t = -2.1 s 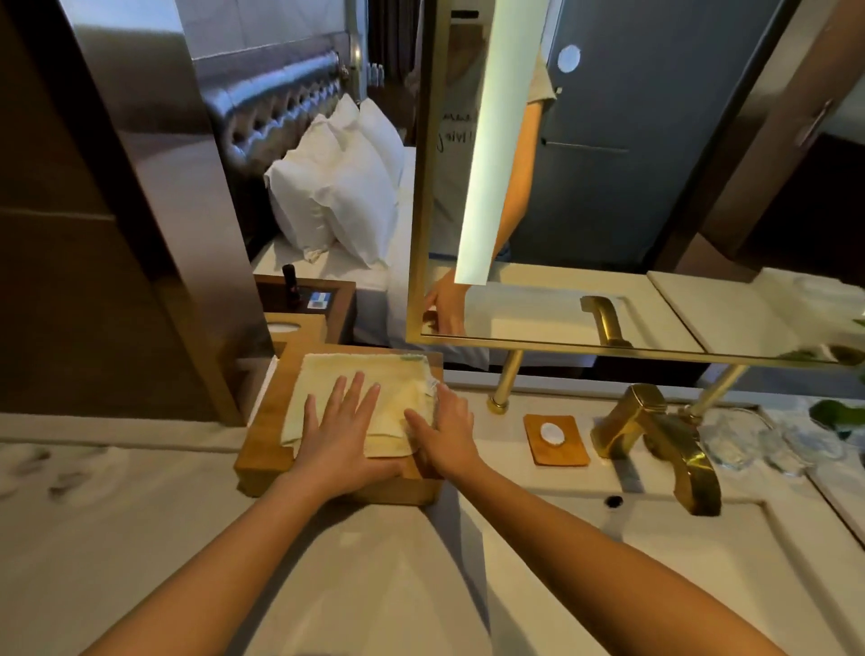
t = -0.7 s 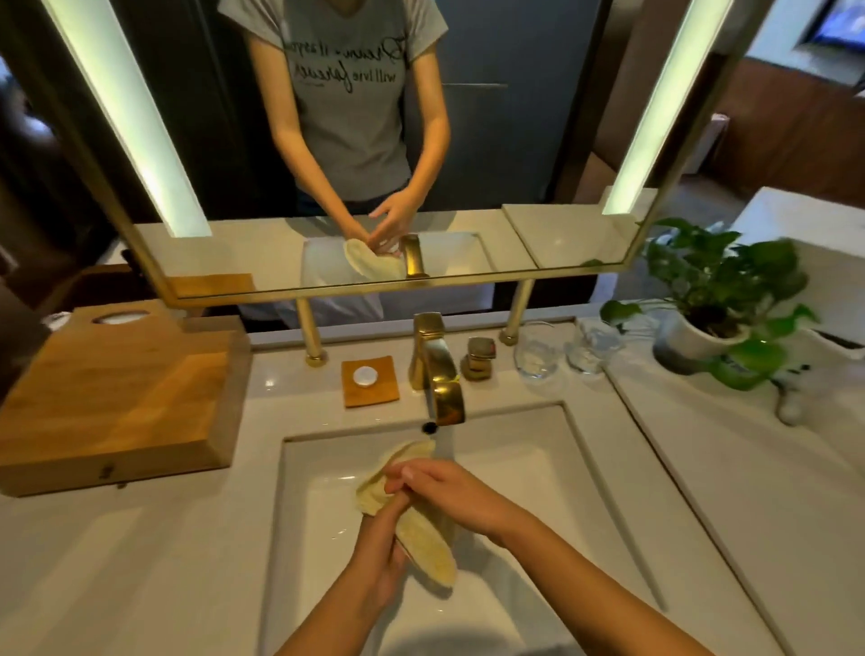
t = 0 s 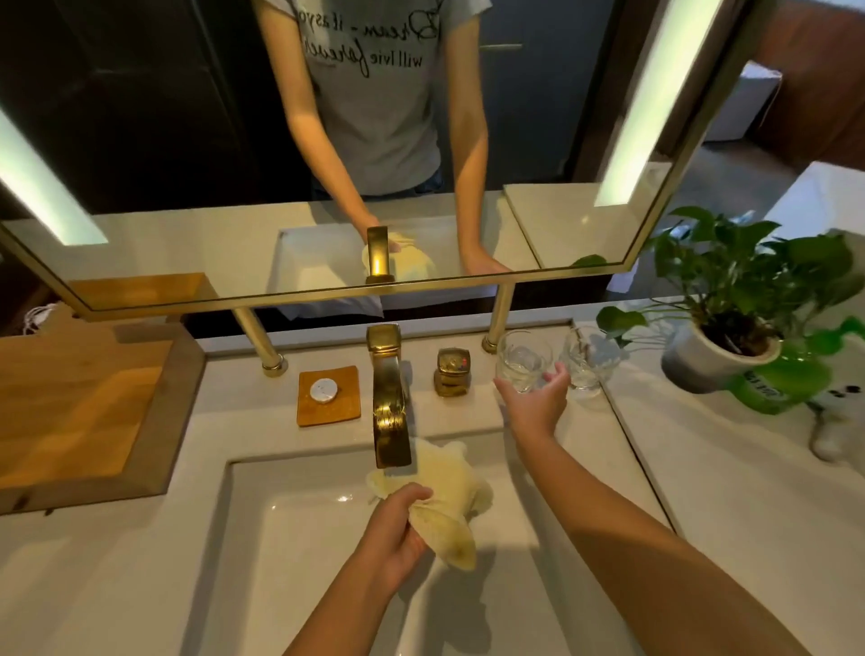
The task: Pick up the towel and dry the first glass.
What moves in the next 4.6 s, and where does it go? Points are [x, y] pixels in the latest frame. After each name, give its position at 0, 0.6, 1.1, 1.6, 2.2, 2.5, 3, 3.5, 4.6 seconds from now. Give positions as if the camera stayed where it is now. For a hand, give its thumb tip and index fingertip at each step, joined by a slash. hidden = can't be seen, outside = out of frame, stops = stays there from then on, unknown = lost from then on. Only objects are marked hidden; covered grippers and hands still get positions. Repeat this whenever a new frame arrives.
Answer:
yellow towel: [439, 494] [401, 522] [407, 560] [410, 563] [349, 633] [361, 547] [329, 536] [306, 515] [316, 544]
clear drinking glass: [524, 363] [512, 417] [456, 521] [461, 554] [403, 536] [410, 494] [402, 554] [359, 497] [371, 528]
left hand: [435, 495]/[433, 485] [397, 522]/[401, 499] [420, 546]/[427, 523] [497, 619]/[492, 547] [342, 569]/[424, 523] [444, 581]/[449, 528] [397, 619]/[391, 530] [412, 535]/[357, 471] [402, 571]/[381, 504]
right hand: [497, 376]/[554, 363] [490, 441]/[518, 393] [468, 544]/[429, 465] [432, 593]/[417, 558] [391, 535]/[397, 488] [384, 449]/[387, 500] [353, 534]/[327, 531] [327, 497]/[338, 434] [331, 513]/[370, 539]

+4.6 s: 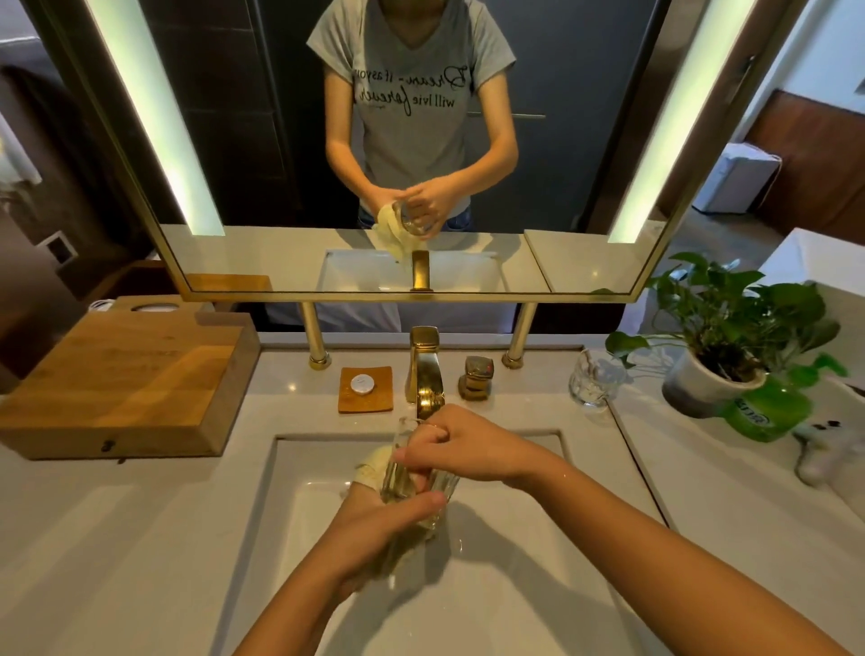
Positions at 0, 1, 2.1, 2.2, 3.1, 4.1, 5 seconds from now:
yellow towel: [378, 473] [381, 545] [364, 529] [365, 525] [236, 509] [52, 567] [91, 557]
clear drinking glass: [419, 471] [397, 488] [401, 529] [402, 523] [311, 552] [169, 496] hidden
left hand: [446, 500]/[430, 450] [410, 474]/[410, 459] [393, 534]/[396, 501] [411, 556]/[404, 503] [258, 506]/[252, 479] [67, 530]/[83, 514] [43, 511]/[83, 497]
right hand: [393, 448]/[419, 477] [394, 522]/[360, 443] [386, 565]/[370, 480] [385, 556]/[373, 482] [285, 568]/[300, 520] [123, 539]/[163, 453] [180, 476]/[150, 515]

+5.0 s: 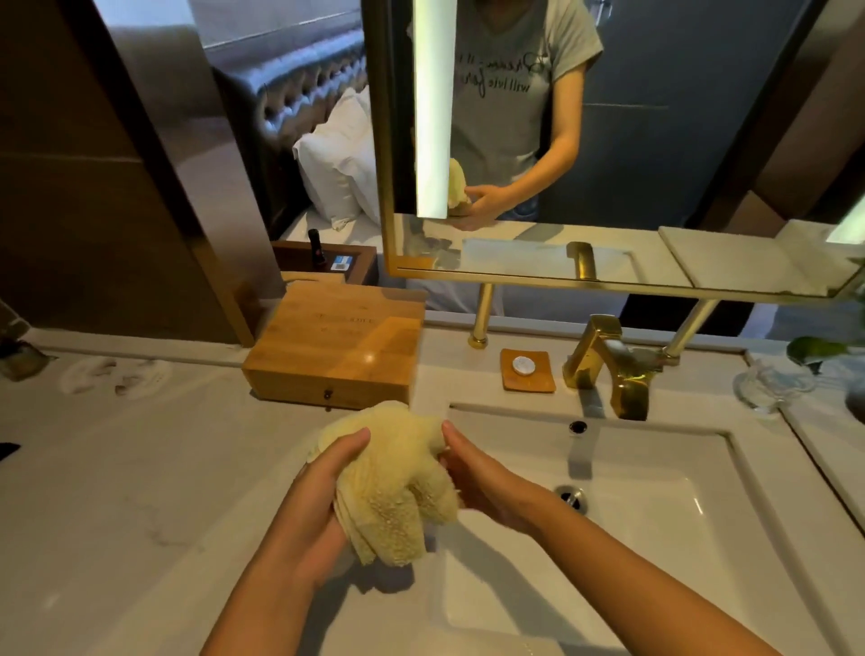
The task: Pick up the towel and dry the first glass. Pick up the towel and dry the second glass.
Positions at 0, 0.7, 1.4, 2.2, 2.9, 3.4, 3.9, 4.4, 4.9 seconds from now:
yellow towel: [389, 476] [701, 529] [686, 475] [657, 515] [638, 523] [691, 476] [701, 526] [690, 461] [718, 506]
clear drinking glass: [770, 385] [770, 385] [768, 378] [759, 447] [687, 497] [705, 490] [701, 511] [717, 479] [712, 475]
left hand: [373, 433]/[396, 426] [739, 513]/[732, 527] [672, 438]/[687, 453] [636, 472]/[662, 483] [630, 475]/[647, 487] [748, 515]/[731, 491] [744, 497]/[716, 484] [748, 508]/[698, 460] [734, 440]/[743, 457]
right hand: [440, 422]/[404, 452] [701, 471]/[686, 452] [741, 380]/[803, 371] [789, 418]/[728, 426] [700, 531]/[647, 456] [693, 487]/[647, 458] [715, 545]/[677, 463] [719, 434]/[669, 479] [733, 447]/[701, 428]

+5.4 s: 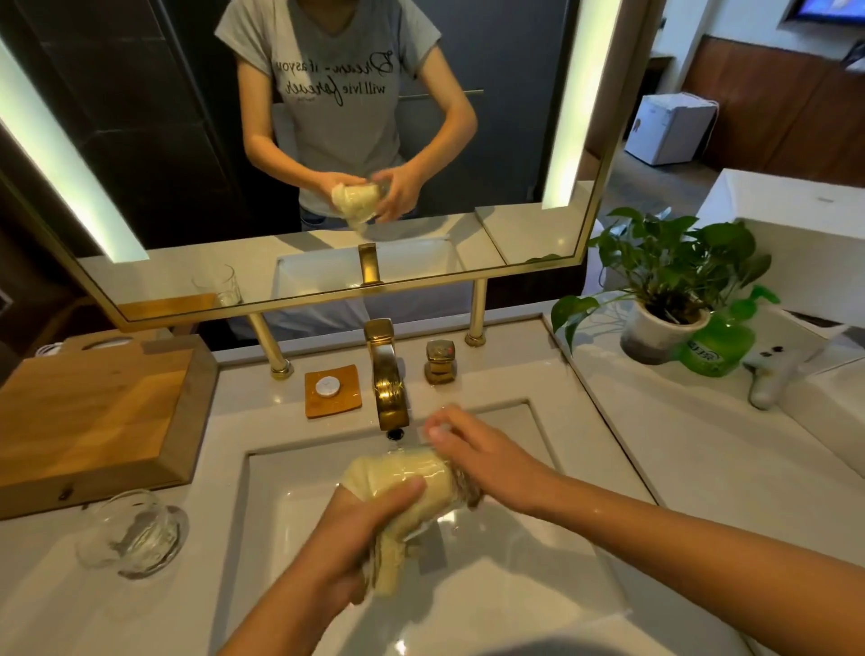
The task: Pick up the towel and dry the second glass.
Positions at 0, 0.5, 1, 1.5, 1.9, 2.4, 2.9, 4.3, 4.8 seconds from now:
yellow towel: [397, 498] [413, 475] [364, 455] [317, 459] [356, 458] [394, 582] [336, 485] [340, 587] outside
clear drinking glass: [432, 484] [432, 473] [426, 472] [424, 459] [389, 491] [385, 524] [402, 532] [362, 476] [245, 541]
left hand: [445, 485]/[433, 454] [471, 504]/[454, 444] [426, 470]/[409, 436] [390, 491]/[356, 425] [373, 504]/[367, 427] [354, 491]/[402, 478] [418, 525]/[396, 477] [370, 540]/[356, 495] [197, 627]/[208, 624]
right hand: [422, 426]/[415, 436] [432, 407]/[430, 434] [420, 449]/[405, 489] [404, 441]/[381, 493] [400, 441]/[400, 490] [370, 513]/[363, 508] [337, 487]/[359, 531] [340, 515]/[337, 522] [175, 608]/[193, 604]

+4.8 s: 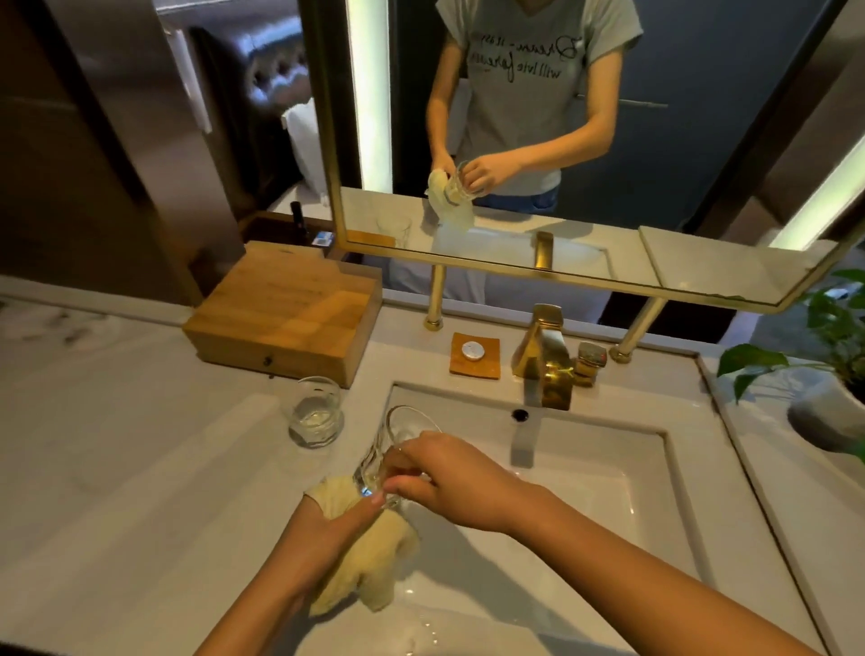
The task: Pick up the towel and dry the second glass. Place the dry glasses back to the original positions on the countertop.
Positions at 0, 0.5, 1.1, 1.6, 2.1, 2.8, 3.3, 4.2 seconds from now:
yellow towel: [362, 548] [218, 570] [146, 489] [191, 387] [271, 317] [265, 293] [302, 294] [302, 300]
clear drinking glass: [392, 453] [310, 473] [311, 481] [316, 487] [316, 487] hidden hidden [323, 491]
left hand: [385, 501]/[393, 503] [223, 522]/[229, 520] [154, 448]/[164, 436] [181, 342]/[201, 335] [232, 270]/[274, 278] [249, 298]/[208, 266] [293, 315]/[281, 285] [305, 490]/[289, 412]
right hand: [380, 479]/[383, 482] [274, 496]/[300, 500] [272, 512]/[288, 498] [242, 357]/[240, 388] [286, 294]/[294, 290] [285, 276]/[304, 237] [328, 306]/[333, 280] [294, 439]/[302, 365]

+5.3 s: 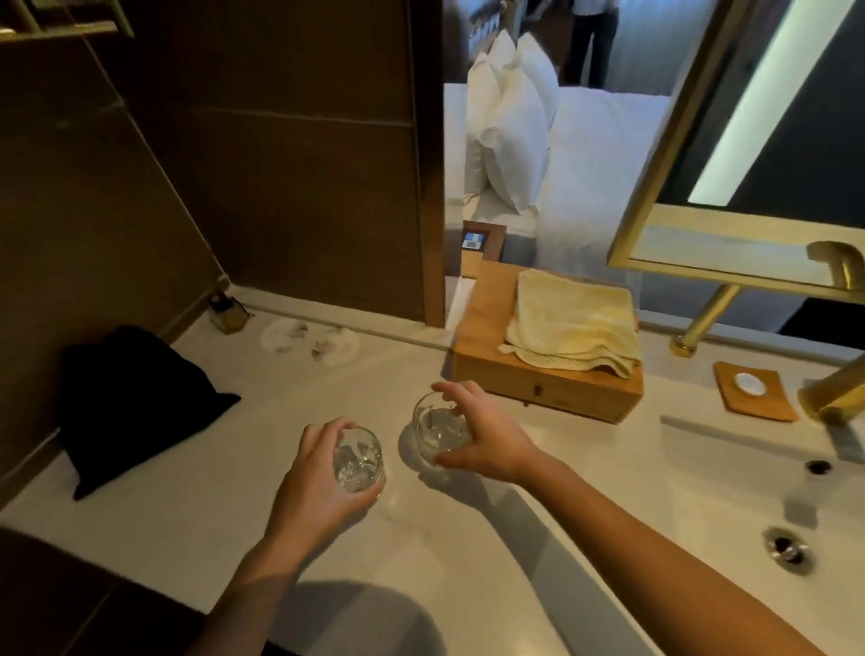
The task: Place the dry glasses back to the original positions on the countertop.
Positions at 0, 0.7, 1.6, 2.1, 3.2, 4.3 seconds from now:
clear drinking glass: [442, 427] [330, 394] [348, 398] [363, 395] [342, 347] [342, 339]
clear drinking glass: [355, 460] [284, 406] [277, 430] [263, 426] [306, 336] [309, 331]
left hand: [383, 482]/[359, 423] [269, 415]/[263, 364] [267, 419]/[274, 390] [261, 430]/[267, 402] [292, 322]/[271, 296] [291, 318]/[264, 286]
right hand: [428, 457]/[432, 379] [306, 407]/[322, 344] [312, 415]/[346, 377] [339, 402]/[368, 380] [324, 345]/[321, 308] [314, 343]/[326, 296]

